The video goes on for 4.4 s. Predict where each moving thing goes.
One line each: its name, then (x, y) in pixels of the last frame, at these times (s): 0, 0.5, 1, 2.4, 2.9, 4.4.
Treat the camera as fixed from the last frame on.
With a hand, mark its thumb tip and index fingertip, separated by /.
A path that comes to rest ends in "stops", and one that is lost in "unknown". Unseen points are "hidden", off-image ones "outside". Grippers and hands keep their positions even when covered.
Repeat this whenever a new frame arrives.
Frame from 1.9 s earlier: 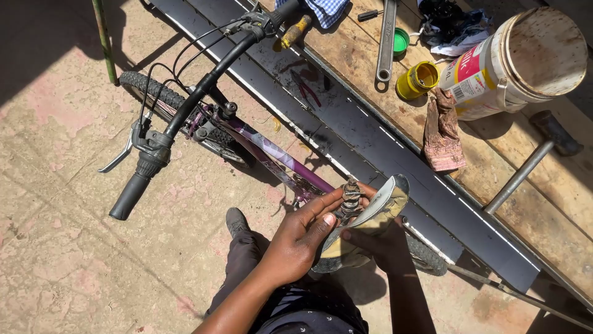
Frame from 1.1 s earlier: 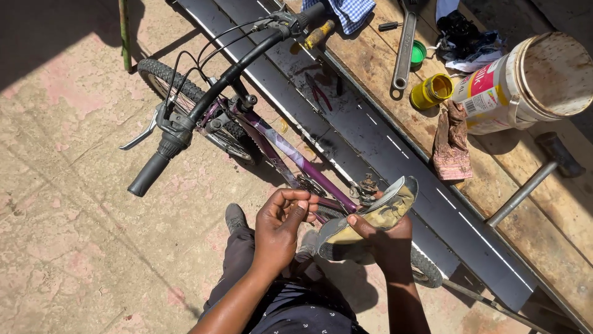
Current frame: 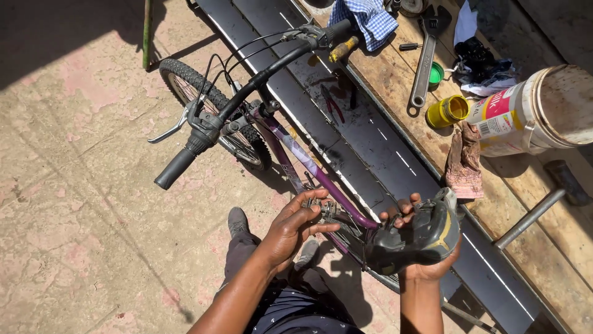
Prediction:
worn bicycle saddle: (415, 237) (397, 242) (380, 237) stops
metal saddle clamp: (321, 210) (316, 212) (336, 226) (332, 218) (333, 215) (348, 221)
left hand: (318, 206)/(326, 195) (327, 220)/(323, 206) (347, 233)/(348, 220) (343, 233)/(337, 210) (345, 228)/(342, 207) (347, 231)/(357, 195)
right hand: (456, 223)/(415, 198) (430, 218)/(376, 213) (394, 215)/(363, 208) (386, 226)/(357, 214) (381, 217)/(358, 204) (394, 210)/(372, 208)

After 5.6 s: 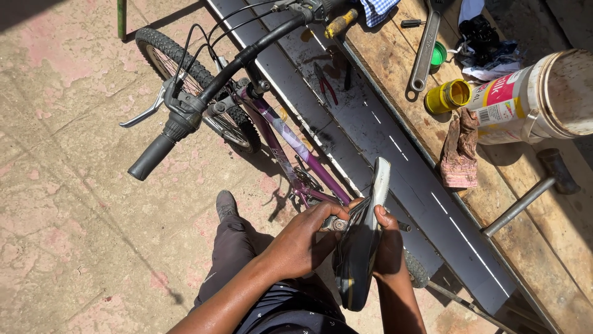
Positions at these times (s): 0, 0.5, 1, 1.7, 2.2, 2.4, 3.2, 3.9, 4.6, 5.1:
left hand: (334, 232)/(347, 219) (339, 227)/(349, 217) (333, 230)/(343, 215) (309, 237)/(344, 224) (312, 233)/(341, 223) (318, 239)/(344, 228) (320, 237)/(347, 225) (334, 238)/(348, 223) stops
right hand: (377, 208)/(350, 208) (386, 209)/(350, 206) (382, 211)/(347, 211) (386, 214)/(353, 211) (388, 215)/(347, 216) (387, 218)/(356, 214) (386, 217)/(356, 233) (387, 214)/(355, 215) (383, 218)/(357, 222) (376, 214)/(354, 233)

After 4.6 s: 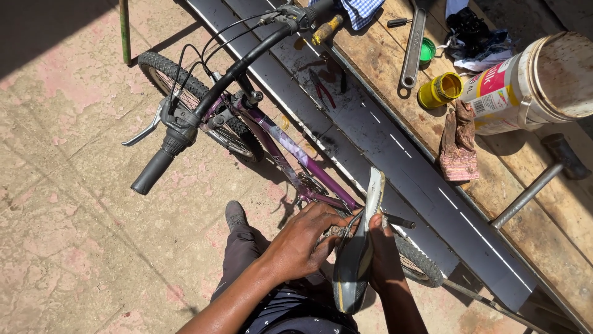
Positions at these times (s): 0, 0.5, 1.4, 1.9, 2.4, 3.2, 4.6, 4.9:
worn bicycle saddle: (358, 243) (356, 244) (375, 240) (370, 238) (370, 241) (375, 239) stops
metal saddle clamp: (337, 232) (335, 233) (348, 225) stops
left hand: (336, 237)/(345, 223) (334, 237)/(344, 224) (341, 230)/(346, 215) (341, 227)/(349, 214) (342, 232)/(350, 221) (356, 226)/(348, 228) (341, 227)/(361, 210) (348, 230)/(357, 217)
right hand: (379, 215)/(355, 221) (371, 212)/(352, 232) (401, 210)/(364, 219) (396, 211)/(367, 208) (386, 206)/(350, 216) (397, 210)/(360, 219) (397, 208)/(384, 204) (399, 210)/(364, 215)

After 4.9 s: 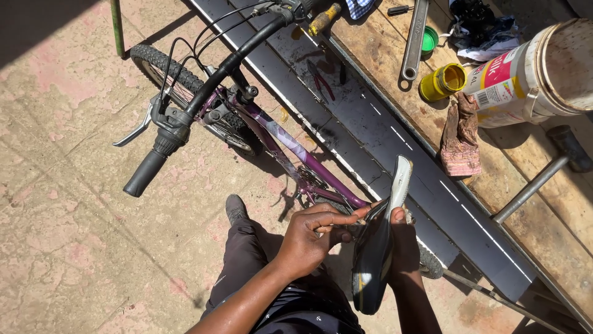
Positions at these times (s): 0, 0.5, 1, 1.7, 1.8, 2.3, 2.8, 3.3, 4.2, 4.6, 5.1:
worn bicycle saddle: (378, 239) (376, 245) (381, 244) (381, 239) (380, 239) (369, 238) (389, 239) (379, 225) (367, 211) (382, 213) (364, 200)
metal saddle clamp: (347, 230) (346, 235) (350, 233) (355, 225) (356, 225) (351, 226) (359, 236) (349, 233) (351, 244) (360, 247) (348, 236)
left hand: (346, 231)/(355, 218) (341, 234)/(355, 224) (354, 238)/(359, 215) (360, 235)/(367, 219) (360, 232)/(366, 218) (356, 227)/(362, 213) (358, 218)/(355, 196) (358, 220)/(366, 210) (379, 261)/(353, 190) (387, 264)/(366, 186) (374, 257)/(350, 179)
right hand: (398, 210)/(362, 214) (392, 212)/(357, 224) (403, 215)/(384, 218) (402, 213)/(383, 211) (399, 211)/(389, 217) (384, 214)/(384, 221) (416, 208)/(379, 206) (414, 202)/(358, 193) (399, 239)/(397, 217) (386, 245)/(396, 223) (377, 240)/(379, 225)

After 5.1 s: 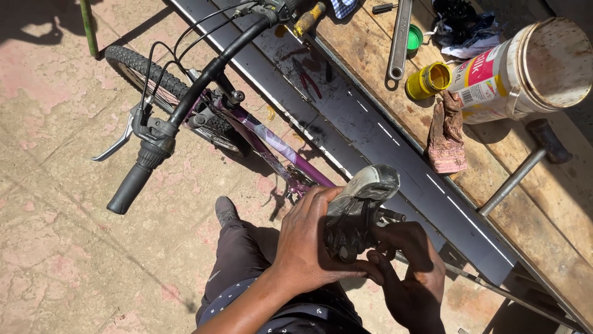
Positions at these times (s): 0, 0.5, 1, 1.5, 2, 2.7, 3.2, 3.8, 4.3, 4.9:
worn bicycle saddle: (359, 210) (332, 189) (292, 192) (264, 201) (264, 205) (274, 199) (270, 193) (256, 198) (270, 213) (261, 211)
metal saddle clamp: (346, 247) (327, 226) (299, 213) (275, 224) (271, 227) (275, 223) (267, 218) (253, 210) (268, 227) (256, 233)
left hand: (373, 269)/(346, 189) (351, 241)/(319, 175) (271, 208)/(290, 177) (241, 215)/(261, 174) (249, 229)/(260, 175) (256, 252)/(247, 170) (238, 221)/(254, 164) (213, 213)/(235, 200) (233, 226)/(241, 218) (221, 222)/(239, 221)
right hand: (374, 249)/(375, 234) (330, 252)/(347, 213) (289, 237)/(316, 202) (267, 247)/(294, 206) (265, 249)/(294, 210) (273, 245)/(296, 212) (267, 241)/(290, 210) (284, 239)/(292, 220) (301, 238)/(306, 229) (287, 236)/(287, 240)

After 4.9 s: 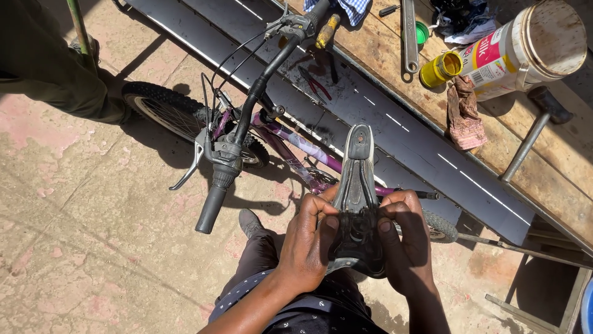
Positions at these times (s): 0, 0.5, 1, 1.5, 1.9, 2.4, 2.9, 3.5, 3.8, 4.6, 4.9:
worn bicycle saddle: (357, 204) (349, 198) (350, 199) (345, 197) (342, 196) (343, 196) (341, 199) (347, 202) (347, 203) (350, 209) (349, 210)
metal saddle clamp: (357, 223) (349, 214) (351, 216) (347, 212) (343, 211) (344, 207) (343, 209) (350, 213) (350, 212) (355, 218) (351, 218)
left hand: (334, 218)/(337, 216) (340, 222)/(334, 205) (326, 214)/(341, 201) (333, 221)/(319, 206) (328, 218)/(323, 209) (326, 211)/(325, 206) (322, 213)/(323, 207) (329, 214)/(330, 210) (328, 215)/(330, 210) (330, 224)/(339, 216) (332, 222)/(333, 211)
right hand: (386, 220)/(377, 226) (380, 214)/(372, 216) (379, 215)/(369, 221) (375, 213)/(370, 208) (372, 212)/(365, 209) (381, 202)/(361, 217) (372, 206)/(361, 215) (387, 207)/(366, 226) (379, 214)/(366, 221) (379, 208)/(374, 229) (381, 216)/(370, 220)

